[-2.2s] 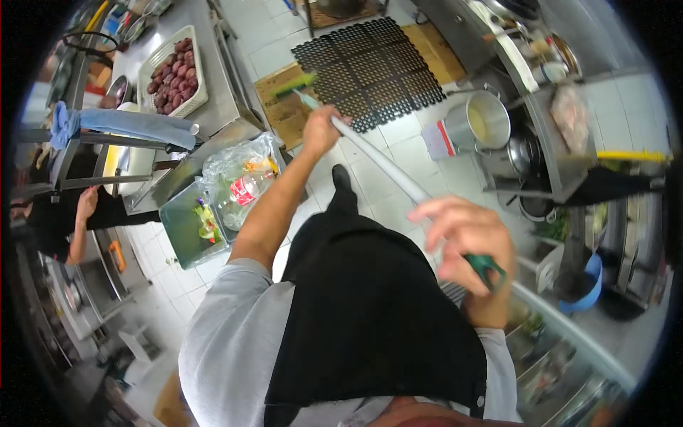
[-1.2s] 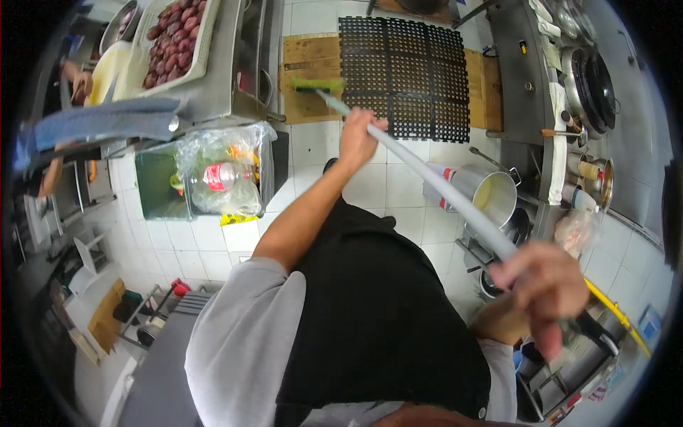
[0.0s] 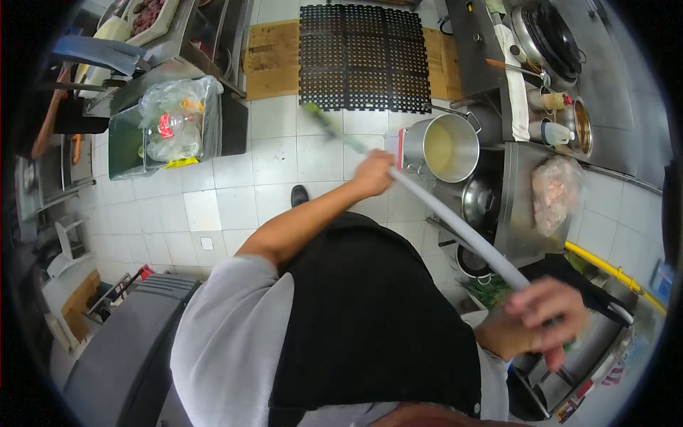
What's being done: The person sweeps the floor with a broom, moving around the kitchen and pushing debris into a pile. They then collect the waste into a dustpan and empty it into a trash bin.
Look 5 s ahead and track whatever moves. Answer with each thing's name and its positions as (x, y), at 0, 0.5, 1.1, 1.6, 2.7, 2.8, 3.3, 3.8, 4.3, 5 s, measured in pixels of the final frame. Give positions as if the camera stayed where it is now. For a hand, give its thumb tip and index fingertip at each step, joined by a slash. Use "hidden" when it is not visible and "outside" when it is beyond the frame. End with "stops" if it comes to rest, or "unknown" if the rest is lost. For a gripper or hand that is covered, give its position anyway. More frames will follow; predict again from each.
green-bristled broom with gray handle: (422, 194) (384, 204) (382, 207) (393, 220) (257, 167) (254, 186) (314, 229) (341, 283) (413, 286) (446, 313)
left hand: (401, 172)/(391, 170) (353, 187)/(350, 183) (357, 178)/(347, 177) (380, 198)/(376, 194) (278, 135)/(272, 135) (269, 159)/(263, 159) (342, 198)/(339, 188) (331, 242)/(320, 235) (397, 245)/(394, 237) (419, 254)/(415, 248)
right hand: (553, 371)/(538, 336) (525, 289)/(495, 288) (482, 322)/(469, 302) (462, 355)/(448, 336) (190, 260)/(217, 270) (196, 269)/(223, 269) outside/(301, 409) outside (424, 386)/(441, 379) (467, 421)/(477, 408)

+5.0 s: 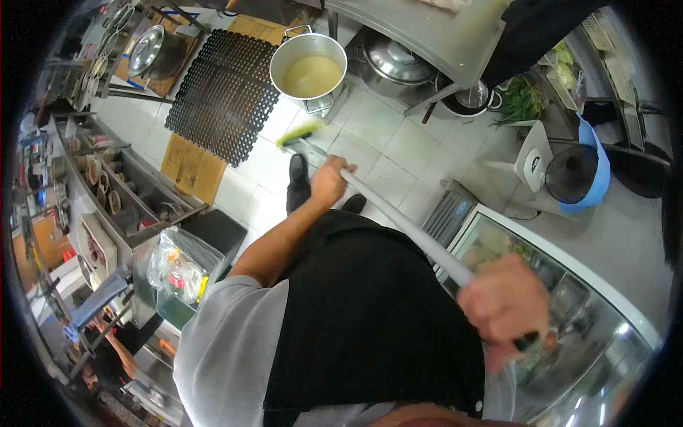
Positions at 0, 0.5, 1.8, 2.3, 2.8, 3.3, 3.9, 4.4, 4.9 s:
green-bristled broom with gray handle: (382, 205) (380, 168) (315, 290) (261, 308) (310, 246) (404, 225) (480, 213) (442, 187) (422, 231)
left hand: (353, 169)/(345, 169) (380, 165)/(373, 163) (334, 251)/(334, 242) (277, 266)/(277, 259) (336, 195)/(338, 187) (391, 202)/(389, 194) (455, 202)/(451, 191) (434, 179)/(441, 176) (414, 212)/(419, 203)
right hand: (476, 369)/(506, 323) outside/(481, 343) (248, 386)/(261, 379) (213, 395)/(215, 392) (249, 350)/(246, 345) (376, 423)/(382, 377) (526, 356)/(499, 325) (443, 208)/(440, 210) (397, 299)/(390, 297)

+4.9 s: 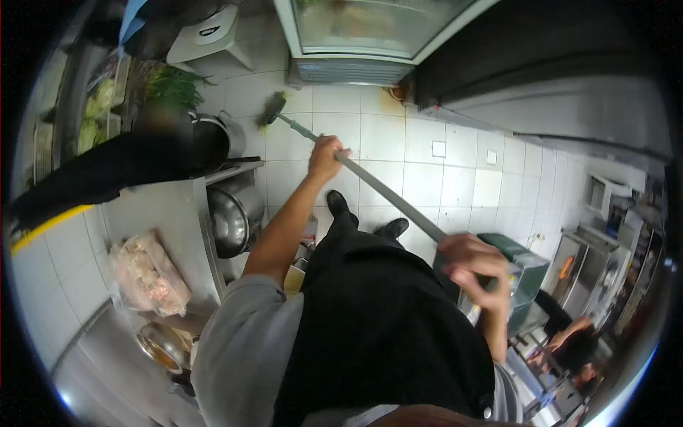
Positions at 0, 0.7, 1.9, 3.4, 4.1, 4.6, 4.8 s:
green-bristled broom with gray handle: (368, 178) (409, 248) (541, 371) (553, 346) (510, 329) (510, 334) (516, 342)
left hand: (350, 152)/(338, 154) (373, 221)/(361, 222) (405, 235)/(400, 232) (479, 278)/(486, 269) (470, 305)/(467, 300) (489, 299)/(487, 295) (498, 308)/(496, 303)
right hand: (451, 278)/(452, 272) (503, 295)/(494, 300) (550, 370)/(544, 365) (554, 349)/(549, 347) (560, 364)/(551, 359) (536, 397)/(525, 390) (533, 413)/(526, 400)

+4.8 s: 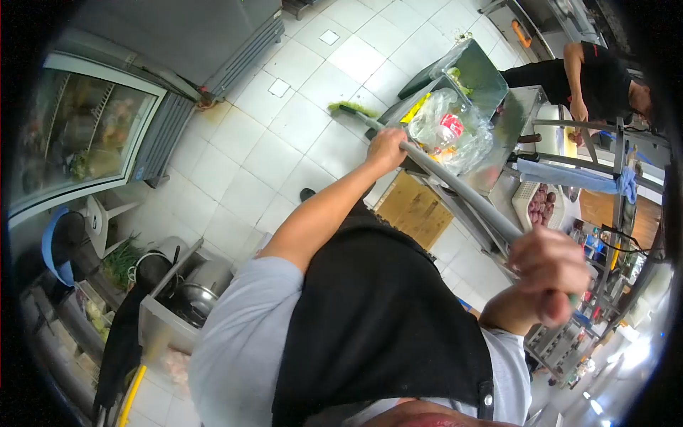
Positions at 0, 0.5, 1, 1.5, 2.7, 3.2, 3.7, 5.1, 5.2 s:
green-bristled broom with gray handle: (435, 169) (341, 187) (458, 113) (425, 85) (282, 70) (346, 23) (373, 29) outside outside
left hand: (412, 145)/(401, 143) (305, 192)/(301, 192) (412, 108)/(403, 111) (403, 95)/(392, 98) (271, 101)/(264, 105) (328, 45)/(322, 47) (349, 56)/(342, 58) (367, 29)/(360, 30) (366, 35)/(359, 34)
right hand: (560, 330)/(528, 286) (424, 173)/(416, 184) (610, 164)/(586, 167) (600, 113)/(554, 114) outside/(370, 3) outside outside unknown

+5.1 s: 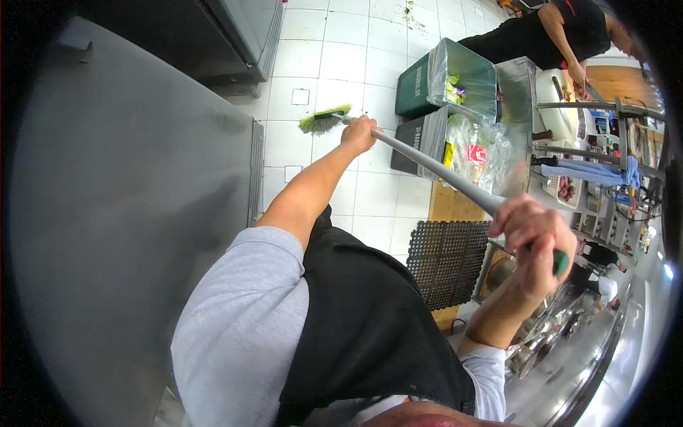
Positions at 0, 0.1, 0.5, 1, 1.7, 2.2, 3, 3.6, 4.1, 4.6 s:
green-bristled broom with gray handle: (410, 153) (421, 174) (454, 317) (433, 299) (450, 252) (490, 192) (493, 123) (463, 128) (486, 65) (404, 51)
left hand: (382, 130)/(373, 132) (389, 143)/(380, 143) (414, 281)/(412, 275) (415, 243)/(410, 237) (415, 224)/(411, 217) (440, 180)/(438, 178) (436, 115)/(439, 115) (401, 144)/(395, 143) (443, 70)/(434, 71) (355, 86)/(349, 91)
right hand: (546, 240)/(518, 239) (555, 299)/(527, 285) (529, 404)/(518, 393) (459, 385)/(455, 382) (524, 338)/(506, 334) (614, 310)/(583, 299) (600, 161)/(582, 168) (559, 100)/(555, 113) (594, 81)/(580, 95) outside/(495, 1)

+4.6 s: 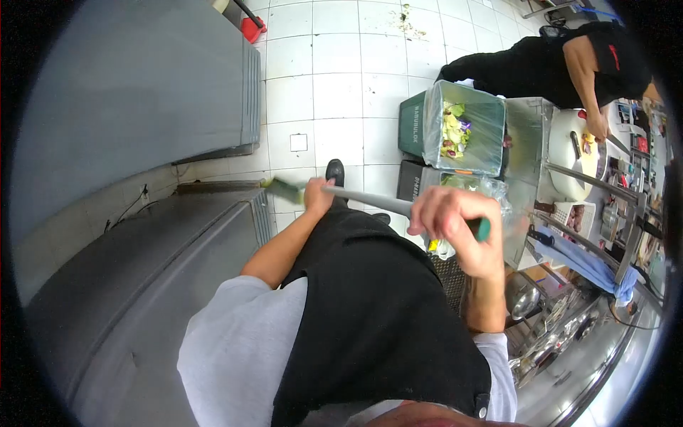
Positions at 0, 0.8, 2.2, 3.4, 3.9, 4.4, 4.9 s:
green-bristled broom with gray handle: (361, 196) (383, 172) (393, 63) (348, 72) (365, 106) (358, 100) (298, 79)
left hand: (333, 181)/(328, 187) (354, 155)/(343, 161) (398, 95)/(388, 90) (379, 100)/(368, 100) (391, 118)/(380, 121) (386, 116)/(377, 116) (342, 101)/(337, 102)
right hand: (440, 216)/(445, 238) (475, 221)/(481, 224) (513, 209)/(515, 205) (433, 268)/(426, 269) (443, 258)/(433, 261) (431, 262)/(420, 264) (398, 266)/(390, 267)

